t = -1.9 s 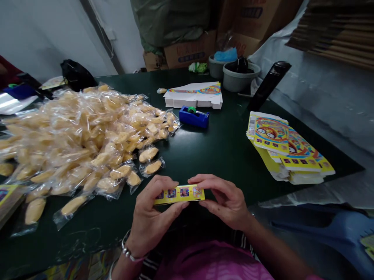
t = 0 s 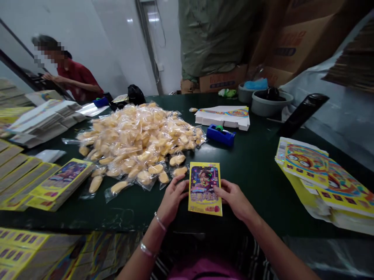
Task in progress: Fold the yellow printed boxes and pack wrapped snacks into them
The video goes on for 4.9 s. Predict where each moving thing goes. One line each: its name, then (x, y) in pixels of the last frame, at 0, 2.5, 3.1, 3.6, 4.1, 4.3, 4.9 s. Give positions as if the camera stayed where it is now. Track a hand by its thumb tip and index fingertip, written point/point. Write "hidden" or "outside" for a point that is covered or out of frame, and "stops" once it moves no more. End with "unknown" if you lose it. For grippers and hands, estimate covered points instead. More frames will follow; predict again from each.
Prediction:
yellow printed box: (205, 188) hidden hidden (76, 187) stops
yellow printed box: (302, 161) (304, 154) (292, 157) (226, 180) (218, 180) (225, 182) (212, 203)
left hand: (187, 181)/(186, 177) (234, 188)/(238, 166) (239, 175)/(243, 161) (202, 166)/(195, 153) (210, 175)/(201, 184) (210, 177)/(197, 185) (202, 184)/(193, 167)
right hand: (213, 187)/(210, 186) (293, 157)/(313, 155) (301, 163)/(297, 157) (230, 179)/(230, 178) (221, 177)/(225, 181) (217, 179)/(212, 173) (223, 187)/(216, 173)

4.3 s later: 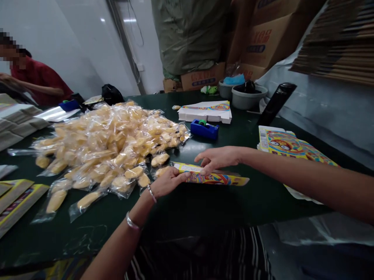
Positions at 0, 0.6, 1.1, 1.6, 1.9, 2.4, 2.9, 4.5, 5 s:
yellow printed box: (207, 177) (195, 201) (210, 279) outside outside outside outside hidden hidden
left hand: (192, 175)/(180, 185) (183, 183)/(173, 166) (188, 241)/(185, 225) (185, 240)/(183, 233) (191, 247)/(194, 255) (204, 237)/(201, 245) (197, 260)/(195, 239) unknown
right hand: (200, 176)/(196, 170) (206, 183)/(198, 169) (222, 246)/(216, 226) (221, 242)/(222, 225) (227, 248)/(230, 246) (226, 233)/(230, 235) (232, 251)/(229, 248) (210, 118)/(210, 120) (220, 125)/(219, 127)

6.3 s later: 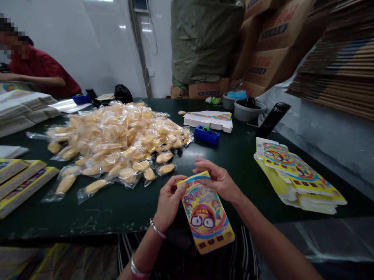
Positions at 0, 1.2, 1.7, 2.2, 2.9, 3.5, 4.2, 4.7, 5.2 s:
yellow printed box: (205, 212) (208, 220) (207, 218) (207, 214) (212, 255) (205, 252) (193, 221) (195, 206) (215, 181)
left hand: (189, 183)/(188, 181) (198, 173)/(201, 184) (200, 172)/(201, 181) (206, 178)/(202, 180) (197, 199)/(202, 207) (199, 195)/(197, 205) (186, 192)/(185, 191) (194, 196)/(197, 186) (171, 169)/(174, 158)
right hand: (199, 182)/(197, 166) (203, 183)/(201, 181) (205, 184)/(202, 179) (207, 187)/(205, 176) (216, 204)/(207, 207) (196, 215)/(201, 208) (196, 225)/(198, 206) (223, 201)/(214, 187) (221, 194)/(217, 170)

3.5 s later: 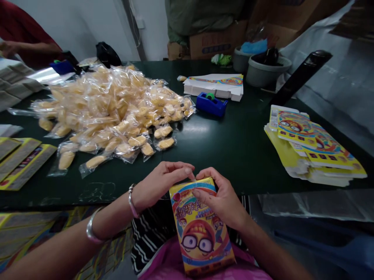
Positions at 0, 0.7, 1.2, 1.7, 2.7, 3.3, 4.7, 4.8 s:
yellow printed box: (201, 226) (189, 197) (193, 180) (216, 155) (213, 158) (210, 160) (223, 162) (223, 161)
wrapped yellow snack: (166, 143) (166, 143) (166, 143) (167, 141) (190, 157) hidden hidden hidden
wrapped yellow snack: (163, 131) (163, 131) (163, 131) (163, 131) (163, 131) (162, 132) (201, 152) (203, 153)
left hand: (196, 171)/(195, 180) (182, 169)/(182, 167) (192, 171)/(196, 161) (169, 144)/(171, 133) (187, 156)/(191, 153) (167, 129)/(165, 122) (194, 156)/(198, 149) (200, 156)/(204, 152)
right hand: (193, 191)/(199, 183) (193, 201)/(195, 183) (224, 175)/(214, 162) (222, 168)/(219, 143) (225, 174)/(216, 150) (220, 172)/(214, 150) (234, 177)/(229, 153) (233, 177)/(228, 153)

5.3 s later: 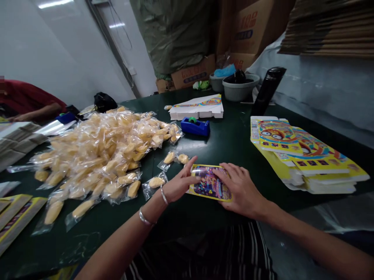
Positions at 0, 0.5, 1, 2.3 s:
yellow printed box: (210, 183) (198, 215) outside outside
left hand: (202, 179)/(197, 158) (167, 179)/(162, 163) (185, 270)/(186, 255) (197, 259)/(204, 253)
right hand: (222, 199)/(213, 172) (200, 191)/(198, 164) (215, 266)/(207, 237) (230, 257)/(223, 253)

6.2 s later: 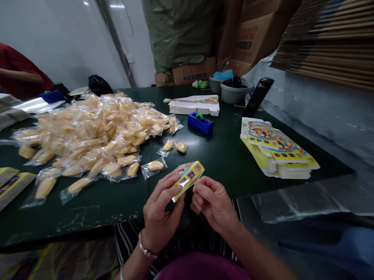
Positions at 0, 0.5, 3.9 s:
left hand: (181, 194)/(185, 188) (184, 198)/(189, 194) (186, 186)/(195, 171)
right hand: (195, 184)/(195, 193) (195, 182)/(193, 189) (254, 136)/(254, 138)

